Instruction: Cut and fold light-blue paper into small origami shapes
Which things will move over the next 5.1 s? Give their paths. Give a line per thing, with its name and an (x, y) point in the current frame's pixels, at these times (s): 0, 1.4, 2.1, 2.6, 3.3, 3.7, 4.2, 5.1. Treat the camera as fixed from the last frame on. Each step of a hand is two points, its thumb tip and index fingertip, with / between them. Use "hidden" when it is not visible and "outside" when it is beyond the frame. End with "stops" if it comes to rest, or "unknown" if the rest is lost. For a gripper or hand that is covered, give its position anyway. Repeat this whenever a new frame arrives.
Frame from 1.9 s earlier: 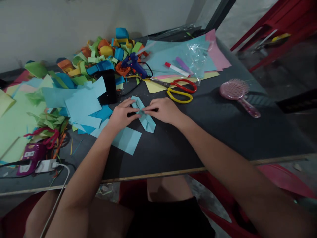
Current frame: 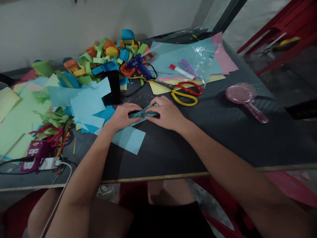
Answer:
folded light-blue origami paper: (143, 114) (144, 114) (144, 114) (144, 114) (142, 114) (144, 113) (144, 115) (145, 106)
left hand: (142, 119)/(143, 111) (141, 119)/(143, 115) (141, 115)/(141, 114) (138, 110)/(141, 109) (137, 110)/(140, 109) (141, 113)/(140, 114) (142, 111)/(142, 112) (141, 105)/(129, 84)
right hand: (146, 117)/(145, 114) (147, 114)/(145, 115) (145, 117)/(147, 115) (144, 118)/(150, 115) (145, 110)/(143, 110) (144, 112)/(146, 112) (144, 112)/(148, 113) (151, 100)/(153, 107)

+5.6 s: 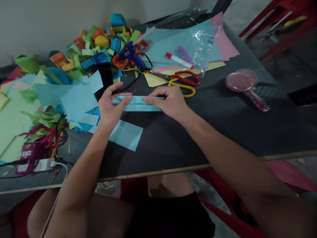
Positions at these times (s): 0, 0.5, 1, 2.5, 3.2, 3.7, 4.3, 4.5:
folded light-blue origami paper: (138, 103) (140, 104) (137, 85) (143, 104) (142, 105) (139, 103) stops
left hand: (131, 97)/(122, 81) (133, 99)/(130, 98) (137, 99)/(136, 103) (140, 99)/(136, 108) (139, 98)/(136, 106) (135, 96)/(133, 106) (131, 96)/(131, 102) (133, 96)/(133, 102)
right hand: (142, 99)/(147, 101) (143, 100)/(146, 102) (148, 95)/(158, 71) (141, 106)/(142, 109) (139, 109)/(140, 109) (137, 112)/(142, 114) (137, 118)/(139, 114) (138, 119)/(138, 114)

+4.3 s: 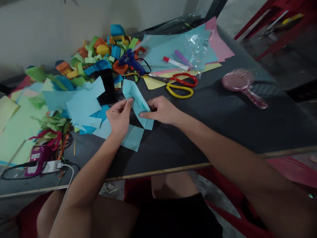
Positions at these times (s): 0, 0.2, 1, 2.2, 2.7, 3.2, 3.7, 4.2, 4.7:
folded light-blue origami paper: (138, 104) (138, 106) (147, 92) (141, 102) (135, 111) (140, 102) (139, 100) (141, 103) (138, 101)
left hand: (132, 99)/(132, 104) (133, 99)/(134, 105) (147, 108)/(142, 117) (137, 104)/(136, 106) (107, 89)/(110, 91) (141, 106)/(137, 112) (140, 104)/(136, 111) (143, 108)/(139, 113) (140, 104)/(137, 111)
right hand: (138, 119)/(139, 116) (139, 120)/(139, 116) (140, 107)/(145, 102) (139, 117)/(146, 103) (136, 123)/(143, 110) (141, 109)/(146, 103) (143, 103)/(144, 107) (141, 105)/(146, 109) (139, 108)/(144, 110)

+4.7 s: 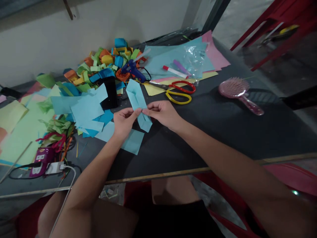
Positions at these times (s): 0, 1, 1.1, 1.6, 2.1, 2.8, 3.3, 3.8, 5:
folded light-blue origami paper: (139, 106) (146, 107) (147, 107) (146, 105) (146, 103) (147, 103) (147, 106) (140, 111) (139, 112)
left hand: (141, 109)/(138, 116) (147, 113)/(141, 121) (148, 114)/(144, 119) (138, 115)/(139, 111) (138, 115)/(141, 102) (137, 108)/(141, 102) (135, 113)/(139, 110) (135, 106)/(133, 106) (139, 114)/(136, 105)
right hand: (140, 113)/(145, 115) (147, 102)/(150, 106) (147, 101)/(151, 108) (141, 105)/(148, 112) (144, 100)/(149, 107) (154, 96)/(154, 98) (150, 104)/(147, 93) (142, 114)/(144, 119) (142, 114)/(144, 120)

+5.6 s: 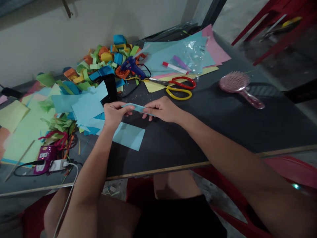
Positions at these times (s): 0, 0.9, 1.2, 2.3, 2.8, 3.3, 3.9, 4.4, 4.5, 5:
folded light-blue origami paper: (140, 108) (142, 107) (142, 108) (143, 108) (139, 105) (126, 103) (140, 109) (142, 104) (143, 104) (142, 108)
left hand: (135, 105)/(131, 108) (128, 100)/(129, 103) (127, 101)/(129, 104) (136, 107)/(136, 111) (123, 98)/(125, 104) (134, 100)/(133, 109) (143, 110)/(139, 121) (141, 106)/(139, 104) (141, 108)/(139, 103) (141, 108)/(141, 109)
right hand: (142, 111)/(143, 117) (142, 109)/(141, 114) (143, 110)/(140, 113) (148, 107)/(149, 111) (150, 110)/(151, 112) (141, 115)/(141, 112) (143, 111)/(133, 108) (148, 102)/(143, 106) (148, 101)/(144, 105) (144, 107)/(140, 108)

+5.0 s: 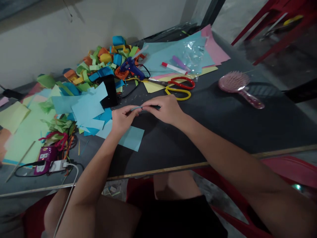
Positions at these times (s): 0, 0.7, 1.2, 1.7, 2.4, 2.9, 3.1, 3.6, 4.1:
folded light-blue origami paper: (142, 108) (141, 109) (141, 105) (141, 106) (145, 108) (142, 92) (142, 91) (142, 99) (142, 98)
left hand: (140, 109)/(140, 110) (142, 108)/(142, 108) (139, 106)/(136, 106) (136, 105)/(134, 109) (139, 108)/(140, 108) (142, 107)/(140, 113) (144, 107)/(141, 114) (145, 109)/(142, 122) (145, 109)/(144, 120)
right hand: (143, 108)/(139, 109) (143, 109)/(142, 110) (143, 105)/(144, 106) (143, 105)/(144, 107) (148, 103)/(143, 107) (145, 99)/(144, 101) (142, 103)/(142, 106) (141, 104)/(145, 109) (142, 103)/(144, 109)

